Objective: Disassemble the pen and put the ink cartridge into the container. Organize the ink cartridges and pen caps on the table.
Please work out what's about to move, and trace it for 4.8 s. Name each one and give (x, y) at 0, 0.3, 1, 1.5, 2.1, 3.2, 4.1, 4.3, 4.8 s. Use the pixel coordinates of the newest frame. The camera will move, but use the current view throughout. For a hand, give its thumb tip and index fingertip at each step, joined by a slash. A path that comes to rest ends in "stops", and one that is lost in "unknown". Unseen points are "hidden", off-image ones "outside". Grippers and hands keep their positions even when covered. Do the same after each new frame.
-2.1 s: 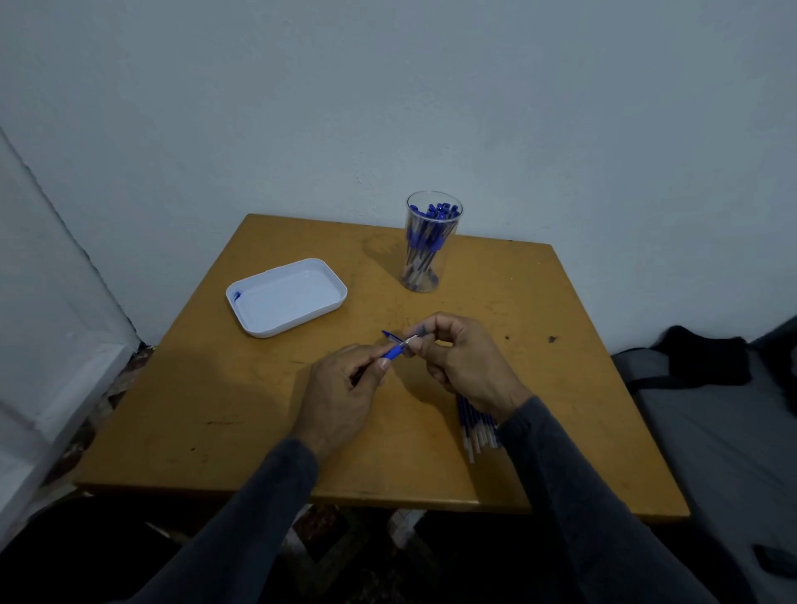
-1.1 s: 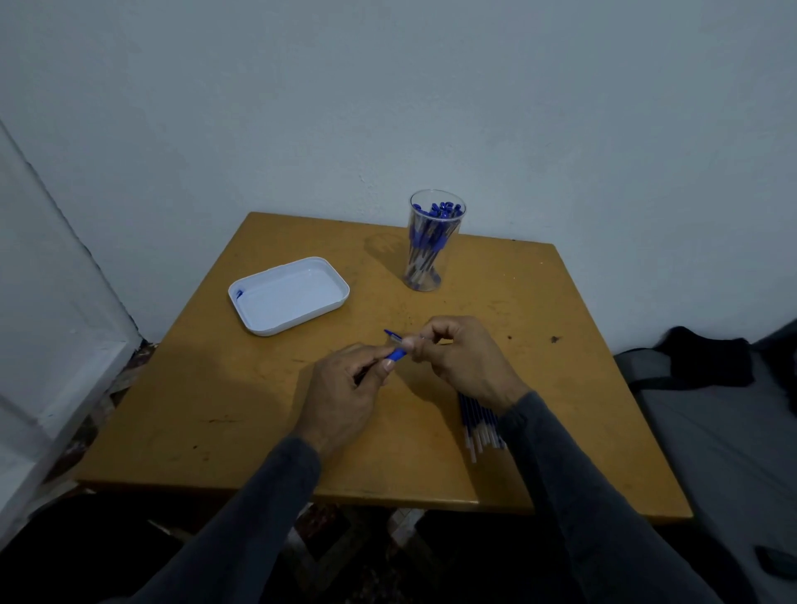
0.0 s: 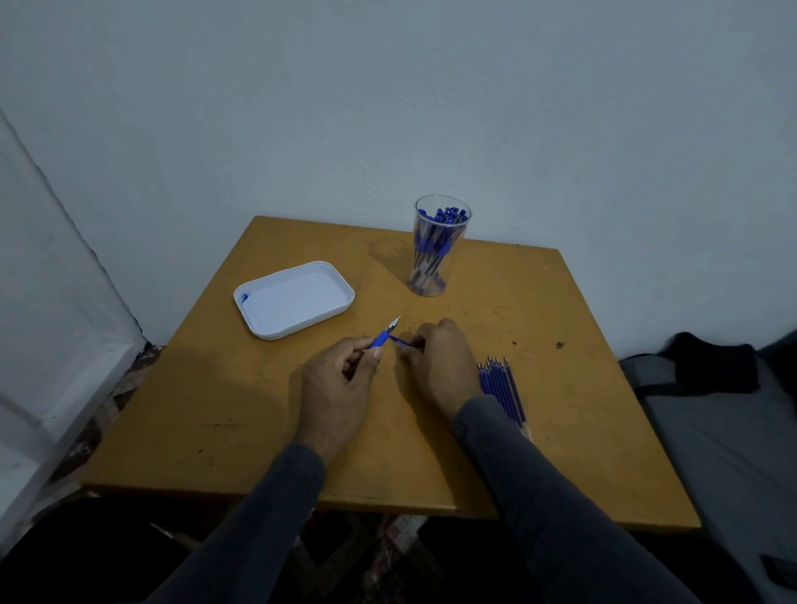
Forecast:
blue ballpoint pen: (375, 344) (382, 350) (395, 361) (394, 364) (423, 322) (434, 229) hidden hidden hidden
blue pen cap: (405, 342) (433, 315) (434, 332) (424, 342) (462, 290) hidden hidden hidden hidden
clear glass of blue pens: (436, 247) (436, 247) (436, 247) (436, 247) (436, 247) (436, 247) (459, 228) (468, 217) (471, 207)
left hand: (374, 347)/(376, 334) (380, 354)/(382, 341) (395, 367)/(396, 350) (395, 370)/(397, 353) (398, 351)/(398, 326) (418, 324)/(418, 307) (455, 228)/(450, 201) (463, 214)/(461, 191) (469, 200)/(462, 180)
right hand: (401, 341)/(411, 343) (433, 318)/(433, 316) (432, 334)/(431, 327) (421, 348)/(415, 338) (448, 299)/(454, 278) (443, 190)/(439, 188) (464, 231)/(474, 210) (476, 218)/(485, 201) (481, 206)/(491, 190)

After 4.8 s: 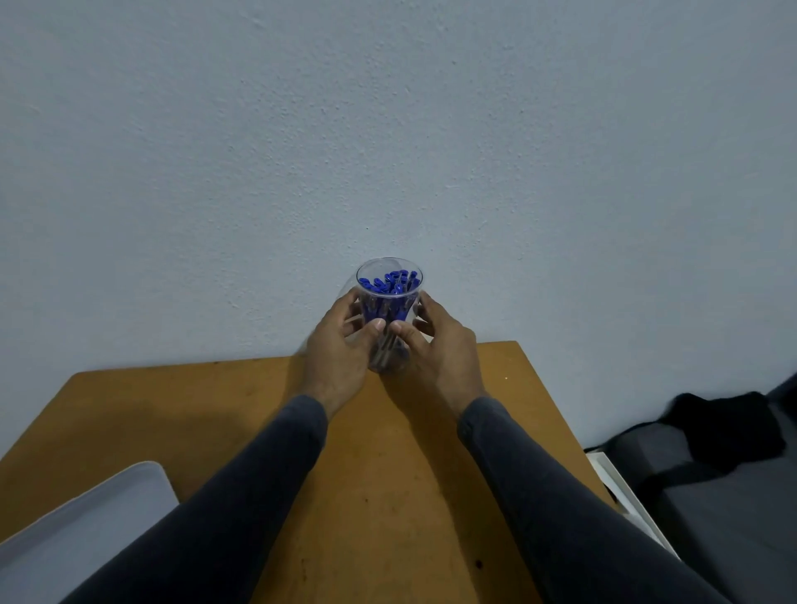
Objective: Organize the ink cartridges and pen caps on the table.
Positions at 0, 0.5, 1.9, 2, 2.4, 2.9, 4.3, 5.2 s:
white rectangular tray: (81, 548) (81, 548) (292, 391) (298, 379) (301, 370) stops
bunch of blue ink cartridges: outside outside outside outside outside outside (427, 586) (389, 559)
left hand: (376, 316)/(364, 285) (262, 439)/(245, 395) (261, 432)/(252, 400) (267, 416)/(259, 383) (278, 397)/(262, 376) (275, 532)/(234, 464) outside outside
right hand: (397, 320)/(410, 291) (286, 458)/(324, 416) (304, 426)/(341, 389) (309, 412)/(351, 369) (309, 396)/(363, 353) (328, 489)/(369, 432) outside outside

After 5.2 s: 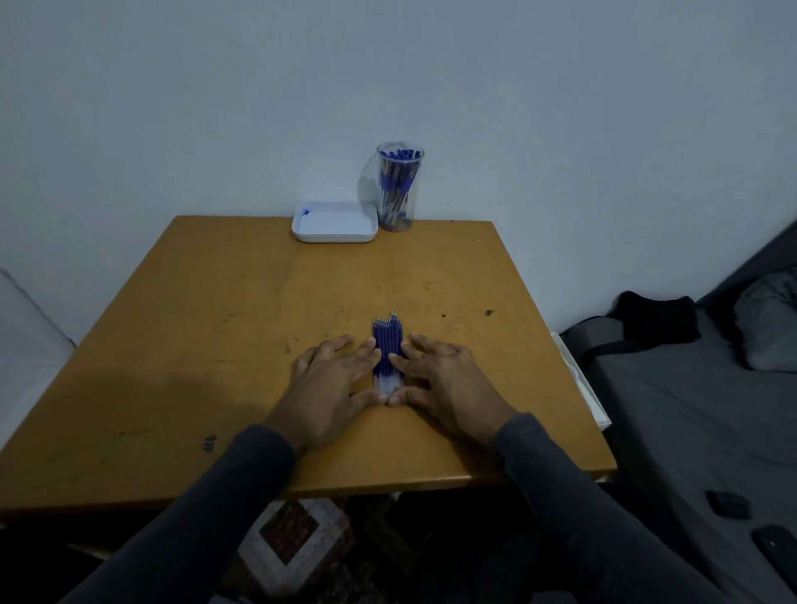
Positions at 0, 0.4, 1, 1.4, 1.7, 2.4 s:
bunch of blue ink cartridges: (389, 355) (347, 334) (341, 300) stops
left hand: (382, 386)/(381, 341) (328, 347)/(327, 309) (320, 294)/(319, 264) (321, 289)/(317, 256) stops
right hand: (390, 391)/(389, 346) (332, 352)/(337, 313) (325, 297)/(329, 269) (329, 297)/(336, 261) (330, 290)/(337, 259) (327, 289)/(342, 255)

